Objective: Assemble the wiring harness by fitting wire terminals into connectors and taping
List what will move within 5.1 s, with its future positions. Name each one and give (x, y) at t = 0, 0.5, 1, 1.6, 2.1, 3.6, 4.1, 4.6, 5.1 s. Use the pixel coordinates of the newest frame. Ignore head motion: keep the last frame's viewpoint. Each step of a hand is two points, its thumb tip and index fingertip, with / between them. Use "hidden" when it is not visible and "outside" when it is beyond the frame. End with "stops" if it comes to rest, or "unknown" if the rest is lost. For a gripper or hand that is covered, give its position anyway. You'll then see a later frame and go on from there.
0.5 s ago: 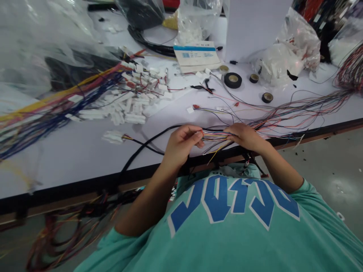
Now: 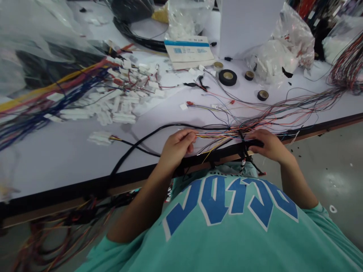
multicolored wiring harness with black taped branches and white connectors: (240, 132) (239, 131) (237, 132) (239, 129) (238, 129) (237, 126) (235, 126) (229, 126) (229, 126)
left hand: (196, 135)/(199, 134) (201, 141)/(198, 141) (199, 136)/(197, 140) (199, 138)/(201, 141) (229, 136)/(228, 135) (232, 127)/(228, 126) (229, 126)/(230, 125) (222, 121)/(226, 120) (219, 117)/(222, 105)
right hand: (249, 145)/(246, 141) (243, 120)/(240, 119) (247, 147)/(238, 147) (245, 117)/(242, 117) (234, 107)/(236, 110) (241, 123)/(238, 123) (238, 128)/(235, 130) (232, 123)/(229, 121) (233, 130)/(236, 127)

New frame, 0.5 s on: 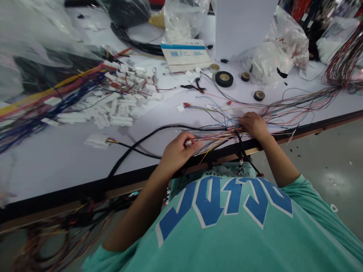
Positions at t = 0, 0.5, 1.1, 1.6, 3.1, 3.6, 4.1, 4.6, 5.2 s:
multicolored wiring harness with black taped branches and white connectors: (236, 131) (234, 132) (236, 130) (235, 129) (235, 126) (232, 127) (226, 126) (226, 127) (225, 129)
left hand: (199, 142)/(195, 142) (196, 137)/(195, 141) (196, 139)/(199, 142) (226, 136)/(226, 135) (230, 127)/(226, 127) (226, 127)/(227, 126) (219, 121)/(223, 121) (216, 118)/(219, 106) (214, 123)/(215, 123)
right hand: (240, 121)/(237, 119) (245, 147)/(236, 147) (241, 117)/(239, 117) (231, 108)/(233, 111) (238, 124)/(235, 123) (235, 128)/(233, 130) (229, 123)/(226, 121) (230, 130)/(233, 127) (223, 134)/(224, 127)

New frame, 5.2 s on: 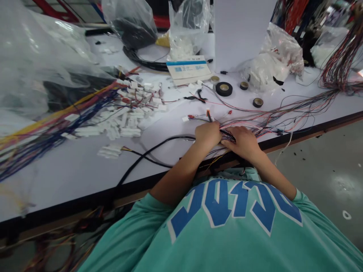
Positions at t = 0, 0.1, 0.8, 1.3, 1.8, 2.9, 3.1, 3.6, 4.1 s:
multicolored wiring harness with black taped branches and white connectors: (226, 136) (224, 137) (239, 139) (240, 140) (237, 143) stops
left hand: (215, 131)/(216, 130) (216, 131)/(218, 127) (214, 129)/(222, 119) (226, 128)/(224, 122) (203, 154)/(205, 146) (204, 162)/(211, 157) (207, 161)/(211, 157) (205, 164)/(213, 163) (204, 166)/(212, 163)
right hand: (224, 141)/(225, 133) (223, 138)/(221, 132) (251, 147)/(247, 145) (259, 146)/(258, 151) (265, 158)/(251, 160) unknown

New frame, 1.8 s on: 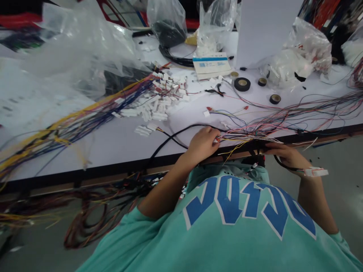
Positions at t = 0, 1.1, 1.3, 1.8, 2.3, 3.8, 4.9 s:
left hand: (216, 143)/(219, 136) (217, 150)/(223, 147) (219, 150)/(224, 147) (218, 151)/(225, 152) (216, 153)/(224, 153) (221, 139)/(220, 142) (220, 134)/(218, 133)

